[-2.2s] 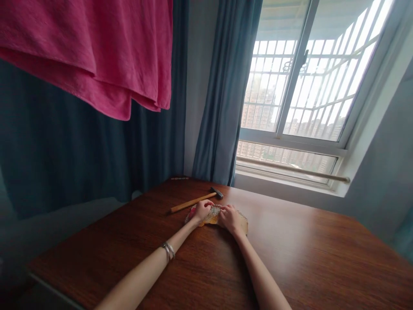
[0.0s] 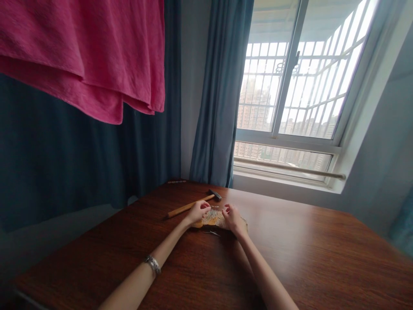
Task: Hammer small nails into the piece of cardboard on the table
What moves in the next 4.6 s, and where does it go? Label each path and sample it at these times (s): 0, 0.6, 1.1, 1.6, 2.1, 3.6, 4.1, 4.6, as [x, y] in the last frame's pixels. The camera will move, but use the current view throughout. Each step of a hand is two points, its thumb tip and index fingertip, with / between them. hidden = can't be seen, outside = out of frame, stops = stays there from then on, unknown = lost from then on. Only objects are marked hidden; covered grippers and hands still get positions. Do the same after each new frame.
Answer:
left hand: [212, 209]/[211, 209] [211, 213]/[212, 212] [211, 210]/[210, 211] [212, 217]/[211, 217] [207, 231]/[208, 231] [211, 213]/[213, 214] [210, 215]/[210, 216] [208, 235]/[208, 236]
right hand: [224, 210]/[223, 208] [220, 214]/[217, 214] [222, 210]/[220, 212] [218, 226]/[218, 226] [218, 234]/[216, 233] [219, 215]/[217, 218] [215, 220]/[217, 221] unknown

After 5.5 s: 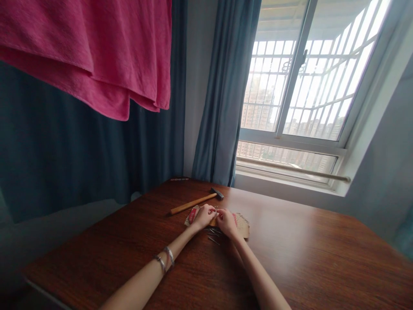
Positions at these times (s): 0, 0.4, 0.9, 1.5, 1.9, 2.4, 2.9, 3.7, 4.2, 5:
torn piece of cardboard: [216, 220] [216, 220] [216, 221] [216, 219] [216, 220] [216, 220] [216, 218] [220, 217] [249, 224] [261, 239]
left hand: [215, 212]/[216, 212] [215, 211]/[217, 211] [214, 209]/[213, 211] [206, 232]/[205, 233] [211, 217]/[214, 210] [213, 213]/[213, 209] unknown
right hand: [220, 216]/[216, 215] [220, 211]/[218, 212] [220, 216]/[220, 217] [216, 238]/[219, 239] [223, 219]/[224, 213] [222, 222]/[224, 208] [222, 222]/[224, 207] [228, 209]/[230, 204] [256, 212]/[256, 212] [273, 242]/[271, 234]

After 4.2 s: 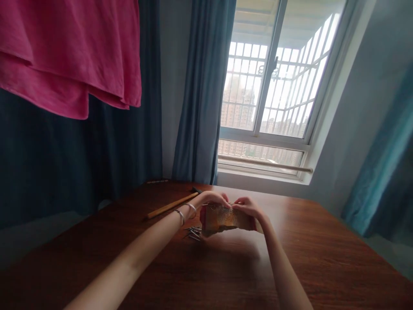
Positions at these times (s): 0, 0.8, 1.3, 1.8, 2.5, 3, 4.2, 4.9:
torn piece of cardboard: [227, 219] [240, 231] [240, 231] [239, 232] [236, 232] [237, 231] [239, 233] [243, 233]
right hand: [234, 207]/[234, 207] [249, 232]/[248, 225] [249, 233]/[248, 226] [249, 234]/[248, 226] [250, 234]/[248, 226] [250, 234]/[248, 226] [250, 232]/[248, 226] [188, 215]/[185, 211]

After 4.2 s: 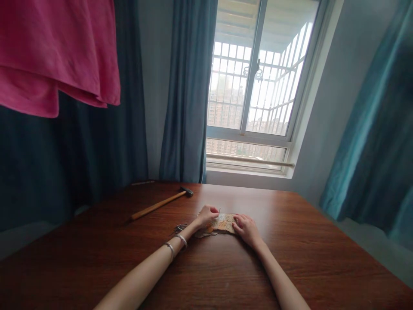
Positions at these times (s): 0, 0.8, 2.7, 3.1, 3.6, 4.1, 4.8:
wooden-handled hammer: [164, 202] [164, 202] [206, 196] [236, 214] [238, 228] stops
right hand: [235, 224]/[234, 218] [174, 213]/[171, 209] [209, 199]/[211, 204] [236, 224]/[239, 225] [240, 242]/[242, 240] [240, 245]/[244, 242] [241, 246]/[242, 240]

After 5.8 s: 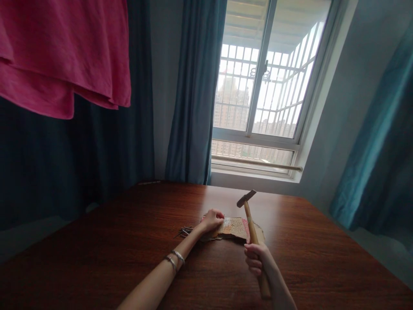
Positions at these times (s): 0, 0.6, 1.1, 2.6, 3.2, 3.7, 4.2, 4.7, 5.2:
wooden-handled hammer: [254, 236] [241, 237] [240, 238] [239, 237] [240, 238] [240, 238] [240, 239] [245, 238] [267, 242]
right hand: [246, 244]/[248, 245] [242, 235]/[238, 231] [241, 236]/[238, 231] [242, 236]/[238, 231] [241, 236]/[238, 230] [242, 236]/[238, 231] [242, 236]/[238, 230] [244, 237]/[243, 229] [265, 246]/[267, 230]

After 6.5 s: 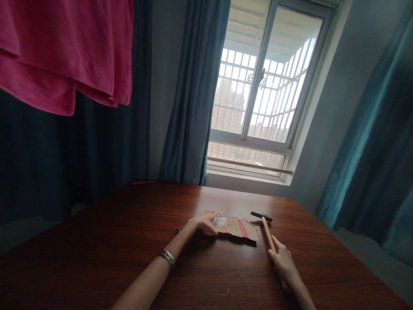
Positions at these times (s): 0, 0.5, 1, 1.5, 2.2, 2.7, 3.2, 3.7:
small metal nail: hidden hidden hidden hidden hidden hidden [179, 224] [207, 212]
left hand: [216, 238]/[220, 214] [217, 240]/[220, 218] [216, 240]/[220, 219] [216, 235]/[217, 209] [180, 224]/[178, 226] [173, 233]/[174, 235] [177, 220]/[178, 222] [206, 214]/[204, 216]
right hand: [272, 250]/[272, 235] [271, 247]/[271, 237] [270, 248]/[275, 251] [243, 220]/[242, 221] [242, 220]/[240, 221] [242, 223]/[240, 224] [243, 222]/[240, 223] [230, 220]/[226, 221]

